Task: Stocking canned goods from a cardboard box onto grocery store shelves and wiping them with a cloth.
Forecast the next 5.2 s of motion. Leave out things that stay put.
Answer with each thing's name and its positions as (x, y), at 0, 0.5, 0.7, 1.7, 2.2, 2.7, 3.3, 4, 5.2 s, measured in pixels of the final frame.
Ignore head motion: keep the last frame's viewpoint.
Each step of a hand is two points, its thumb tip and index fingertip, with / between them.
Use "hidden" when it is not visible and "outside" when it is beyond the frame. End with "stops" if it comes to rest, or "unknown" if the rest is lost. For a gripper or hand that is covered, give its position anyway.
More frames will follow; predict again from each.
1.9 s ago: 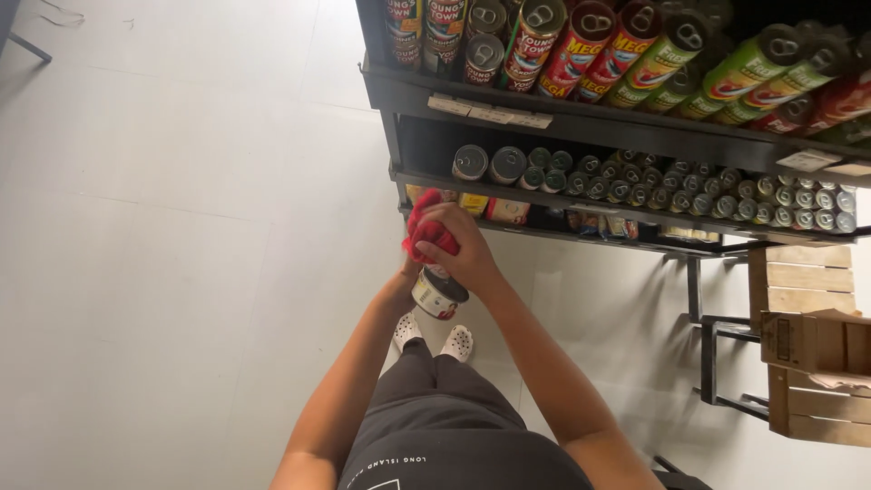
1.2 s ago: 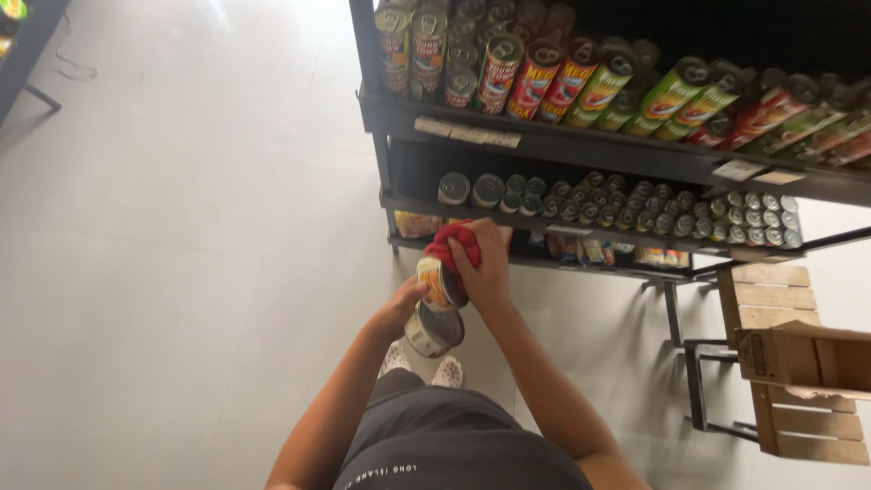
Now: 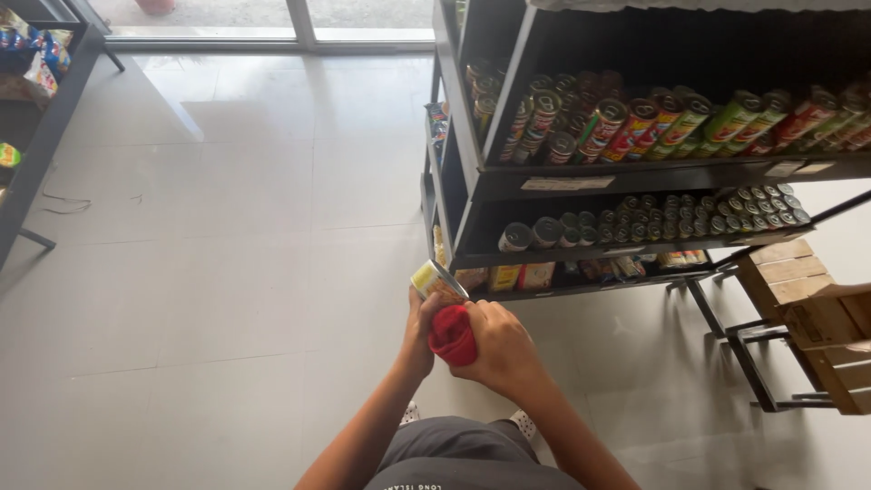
red cloth: (453, 335) (450, 334) (439, 335) (478, 318) (399, 376) (420, 359) (461, 340) (451, 370) (462, 358)
pair of Century tuna cans: (438, 287) (431, 285) (422, 280) (410, 312) (394, 301) (390, 296) (407, 311) (376, 305) (431, 298)
left hand: (435, 297)/(429, 277) (421, 284)/(426, 272) (405, 271)/(431, 266) (345, 299)/(427, 279) (368, 306)/(403, 291) (332, 301)/(413, 287) (386, 332)/(395, 274) (369, 351)/(400, 288) (413, 295)/(421, 245)
right hand: (448, 372)/(462, 321) (437, 351)/(450, 321) (425, 350)/(421, 346) (452, 317)/(477, 303) (396, 375)/(406, 350) (423, 359)/(436, 348) (451, 339)/(450, 324) (464, 318)/(422, 349) (470, 316)/(455, 281)

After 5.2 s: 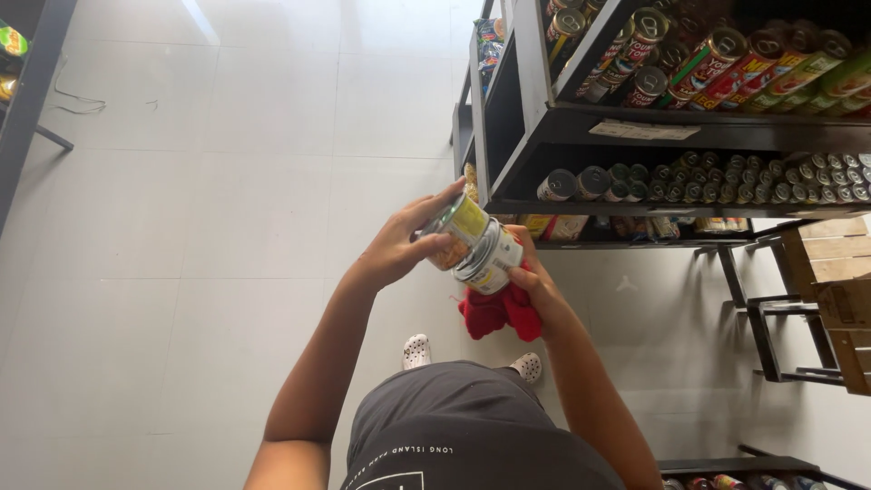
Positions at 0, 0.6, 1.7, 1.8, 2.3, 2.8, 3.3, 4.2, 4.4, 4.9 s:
red cloth: (499, 310) (490, 310) (494, 291) (488, 307) (492, 309) (498, 315) (564, 337) (608, 317) stops
pair of Century tuna cans: (472, 245) (480, 242) (474, 247) (475, 249) (477, 255) (507, 256) (590, 271) (651, 261) stops
left hand: (458, 242)/(466, 184) (486, 246)/(468, 201) (475, 224)/(464, 223) (476, 227)/(466, 221) (481, 240)/(473, 223) (528, 263)/(495, 208) (599, 325)/(598, 245) (670, 246)/(687, 232) (680, 246)/(696, 227) (704, 267)/(691, 233)
right hand: (514, 268)/(497, 227) (524, 258)/(483, 245) (455, 292)/(511, 235) (452, 300)/(503, 234) (458, 301)/(510, 242) (473, 298)/(530, 242) (554, 308)/(600, 267) (645, 292)/(622, 267) (627, 293)/(641, 260) (649, 290)/(627, 266)

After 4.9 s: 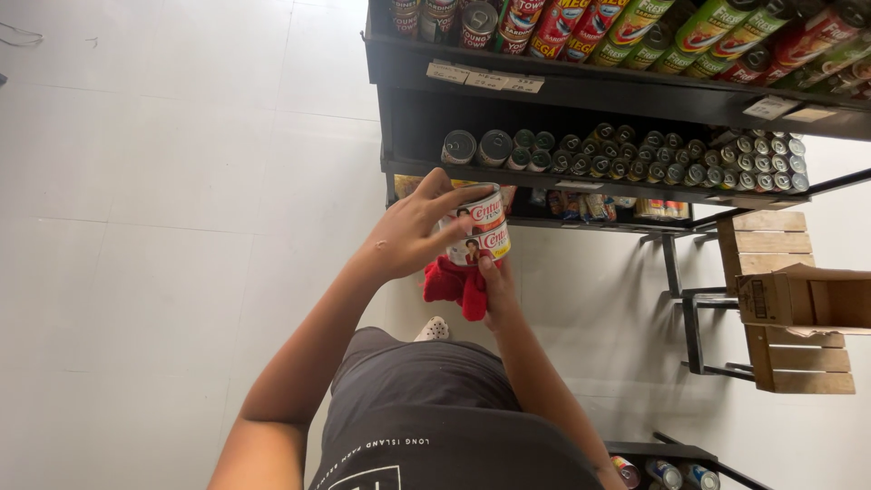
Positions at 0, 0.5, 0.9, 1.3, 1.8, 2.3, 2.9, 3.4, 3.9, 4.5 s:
red cloth: (455, 286) (453, 297) (446, 300) (447, 300) (474, 287) (446, 241) (455, 220) (475, 135) (473, 119) (439, 158)
pair of Century tuna cans: (476, 225) (459, 226) (451, 232) (452, 232) (433, 240) (409, 222) (425, 212) (427, 150) (424, 132) (414, 116)
left hand: (471, 227)/(488, 193) (461, 281)/(438, 195) (456, 280)/(425, 204) (458, 280)/(427, 209) (422, 276)/(418, 206) (398, 244)/(396, 184) (406, 220)/(416, 171) (419, 168)/(425, 110) (425, 144)/(441, 102) (414, 117)/(417, 80)
right hand: (486, 258)/(483, 234) (481, 241)/(466, 230) (467, 244)/(459, 232) (466, 246)/(456, 236) (467, 240)/(450, 224) (420, 239)/(423, 173) (438, 223)/(433, 171) (447, 169)/(434, 130) (437, 151)/(430, 117) (433, 147)/(455, 117)

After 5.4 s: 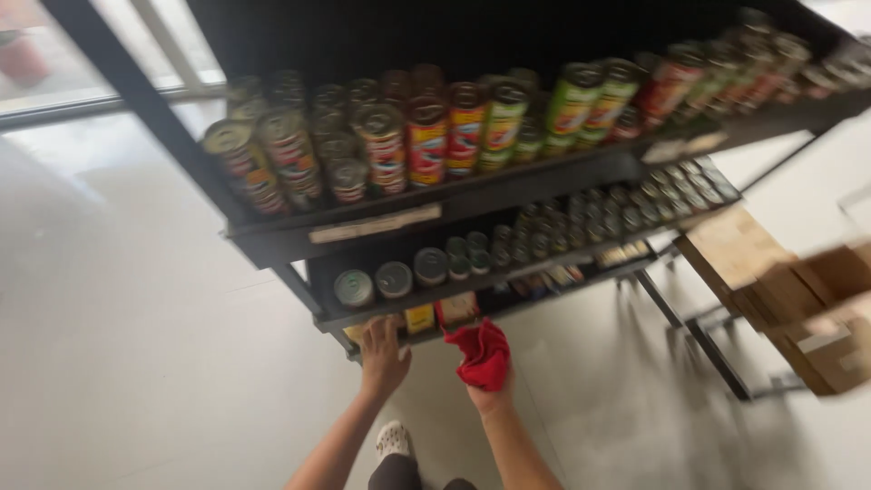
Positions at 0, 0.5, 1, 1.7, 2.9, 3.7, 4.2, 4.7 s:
red cloth: (482, 354) (573, 441) (706, 477) outside (866, 361) outside outside outside
open cardboard box: (814, 293) (814, 293) (814, 293) (814, 293) (801, 312) (859, 325) outside outside
left hand: (405, 350)/(402, 325) (558, 459)/(554, 416) (697, 474)/(693, 459) (866, 375)/(852, 371) (831, 299)/(811, 291) outside outside outside
right hand: (489, 344)/(482, 325) (596, 425)/(586, 411) (712, 468)/(718, 454) outside (868, 339)/(856, 331) outside outside outside

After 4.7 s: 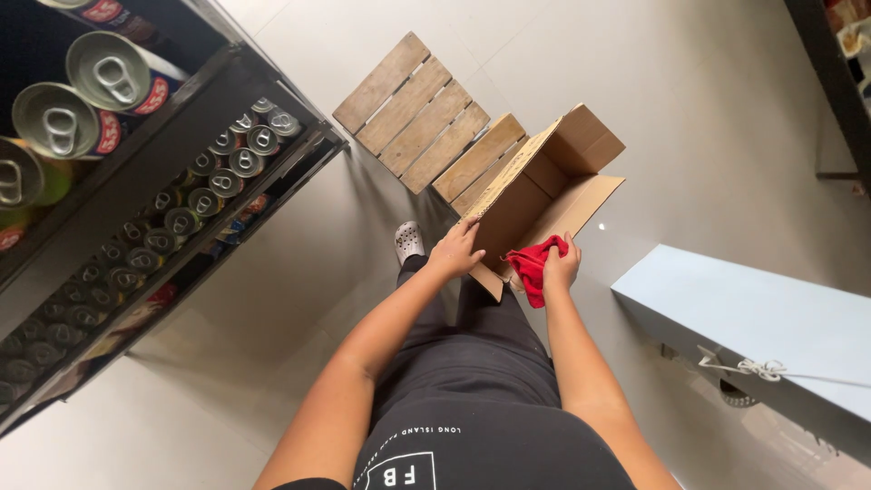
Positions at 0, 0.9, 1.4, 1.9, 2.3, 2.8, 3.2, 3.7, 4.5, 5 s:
red cloth: (536, 268) (548, 246) (585, 251) (578, 280) (580, 253) (582, 217) (569, 225) (546, 257) (517, 203) (521, 175)
open cardboard box: (542, 197) (510, 187) (528, 209) (558, 202) (554, 227) (536, 244) (531, 238) (523, 264) (519, 282) (512, 276)
slatted wooden stool: (486, 170) (486, 170) (508, 282) (569, 414) stops
left hand: (485, 254)/(476, 224) (486, 266)/(468, 249) (520, 319)/(505, 317) (491, 326)/(485, 326) (498, 325)/(491, 326) (540, 298)/(528, 298) (534, 317)/(525, 318) (524, 338)/(520, 338) (547, 307)/(540, 309) (554, 293)/(552, 293)
right hand: (554, 247)/(566, 231) (548, 221)/(546, 202) (561, 243)/(552, 235) (562, 257)/(550, 250) (572, 229)/(563, 223) (565, 200)/(557, 197) (553, 205)/(546, 201) (522, 246)/(515, 243) (502, 215)/(488, 226) (524, 198)/(522, 206)

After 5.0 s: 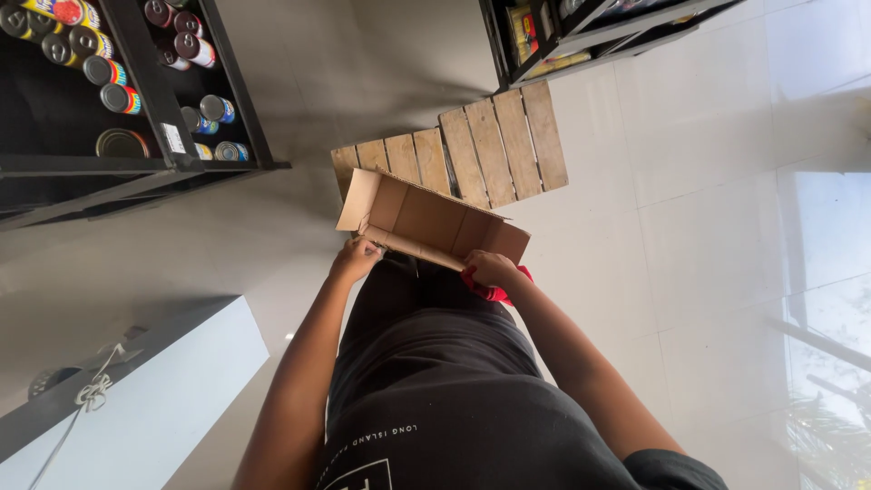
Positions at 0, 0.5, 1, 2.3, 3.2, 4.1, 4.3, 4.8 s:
red cloth: (493, 283) (497, 291) (513, 276) (468, 263) (345, 104) outside outside outside
open cardboard box: (430, 225) (429, 234) (429, 219) (489, 184) (500, 125) hidden hidden hidden
slatted wooden stool: (392, 170) (392, 170) (392, 170) (390, 216) (419, 148) hidden hidden hidden
left hand: (381, 252)/(374, 252) (401, 271)/(392, 264) (408, 270)/(400, 261) (404, 259)/(398, 246) (329, 102)/(323, 78) outside outside outside
right hand: (474, 275)/(463, 271) (473, 284)/(461, 277) (473, 283)/(465, 275) (475, 248)/(479, 218) (361, 92)/(369, 66) outside outside outside

